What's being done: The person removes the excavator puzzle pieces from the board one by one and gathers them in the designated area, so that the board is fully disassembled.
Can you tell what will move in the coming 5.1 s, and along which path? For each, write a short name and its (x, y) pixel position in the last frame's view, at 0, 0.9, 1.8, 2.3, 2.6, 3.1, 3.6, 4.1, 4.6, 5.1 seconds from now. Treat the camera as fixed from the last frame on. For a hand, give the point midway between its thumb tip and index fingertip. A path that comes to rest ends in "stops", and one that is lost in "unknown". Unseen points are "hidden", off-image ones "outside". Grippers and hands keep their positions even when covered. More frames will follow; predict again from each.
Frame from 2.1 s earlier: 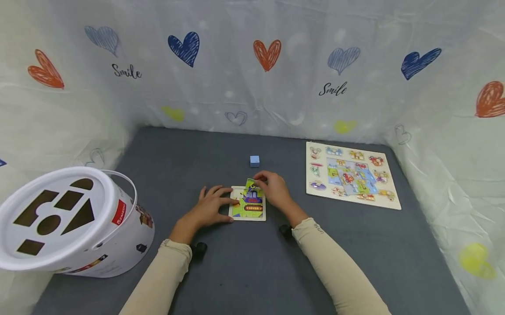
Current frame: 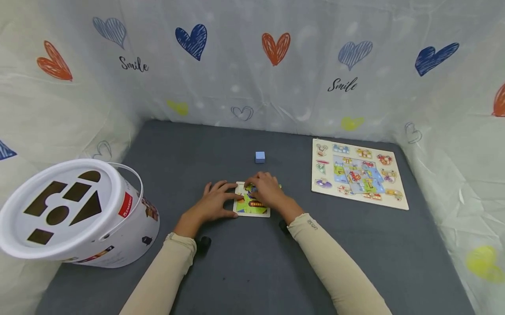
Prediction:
green puzzle piece with purple cab window: (250, 188) (251, 188) (254, 186) (288, 188) (291, 190) stops
right hand: (245, 191) (249, 187) (252, 183) (283, 182) (287, 185) (286, 186) (265, 188) (255, 195) stops

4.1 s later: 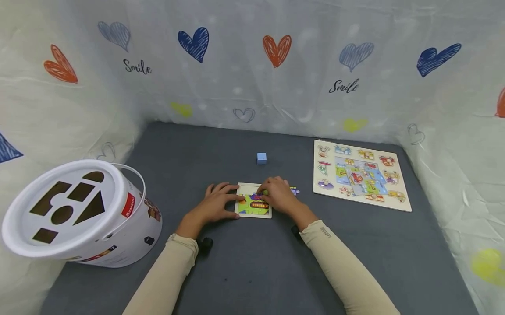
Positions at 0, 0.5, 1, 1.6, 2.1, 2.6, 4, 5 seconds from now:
green corner puzzle piece with purple cab edge: (263, 192) (263, 192) (264, 191) (265, 191) (265, 190) (277, 184) (294, 187) (305, 192)
right hand: (257, 196) (257, 197) (257, 196) (257, 196) (257, 196) (273, 181) (283, 186) (244, 197)

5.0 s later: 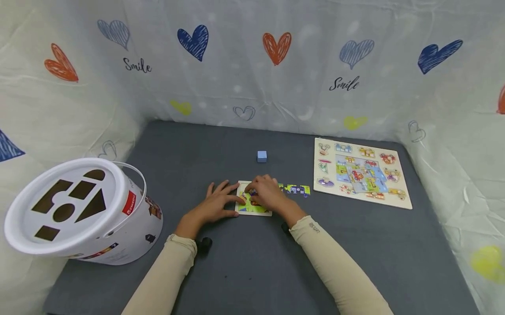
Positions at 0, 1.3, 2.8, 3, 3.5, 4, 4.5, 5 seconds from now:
green puzzle piece with orange bucket: (245, 197) (263, 194) hidden hidden hidden hidden hidden hidden
right hand: (245, 196) (265, 190) (254, 194) stops

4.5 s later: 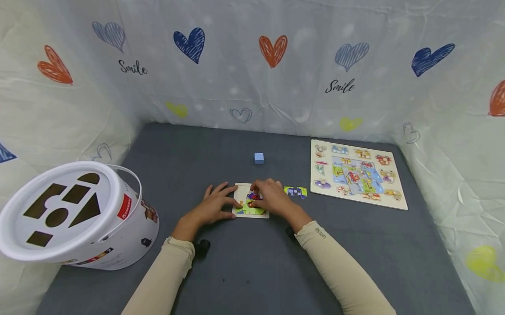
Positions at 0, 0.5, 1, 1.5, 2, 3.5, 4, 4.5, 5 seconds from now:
purple and green center puzzle piece: (252, 198) (253, 197) (253, 197) (255, 194) (284, 197) hidden hidden hidden hidden
right hand: (248, 198) (248, 198) (248, 198) (252, 191) (285, 193) (257, 201) (257, 201) (257, 203) (260, 196)

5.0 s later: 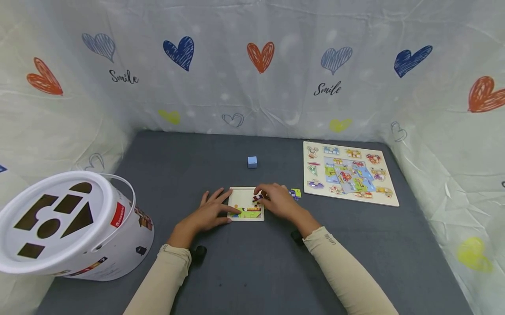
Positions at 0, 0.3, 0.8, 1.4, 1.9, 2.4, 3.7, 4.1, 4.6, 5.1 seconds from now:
puzzle piece with purple body and orange track: (258, 199) (279, 196) (297, 203) stops
green corner puzzle piece with blue-gray rocks: (235, 214) (235, 214) (235, 214) (235, 214) (235, 214) (235, 214) (237, 211) (246, 211) (269, 218) (270, 222)
right hand: (254, 199) (273, 196) (295, 199) (295, 200) (248, 205) (237, 208) (236, 207) (247, 205) (268, 212) (263, 210)

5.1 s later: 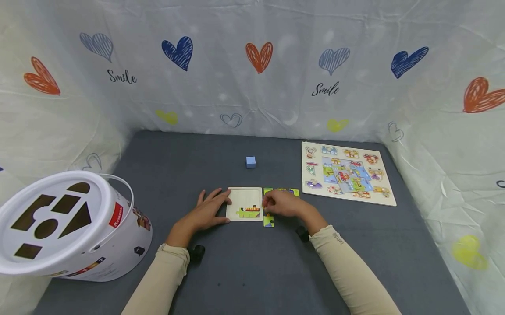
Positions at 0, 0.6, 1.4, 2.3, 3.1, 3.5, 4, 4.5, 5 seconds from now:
green edge puzzle piece with track section: (244, 214) (245, 214) (246, 213) (276, 214) (284, 222) stops
right hand: (262, 210) (248, 209) (247, 210) (275, 210) (279, 212) (258, 207) (254, 211) (254, 210) (255, 207)

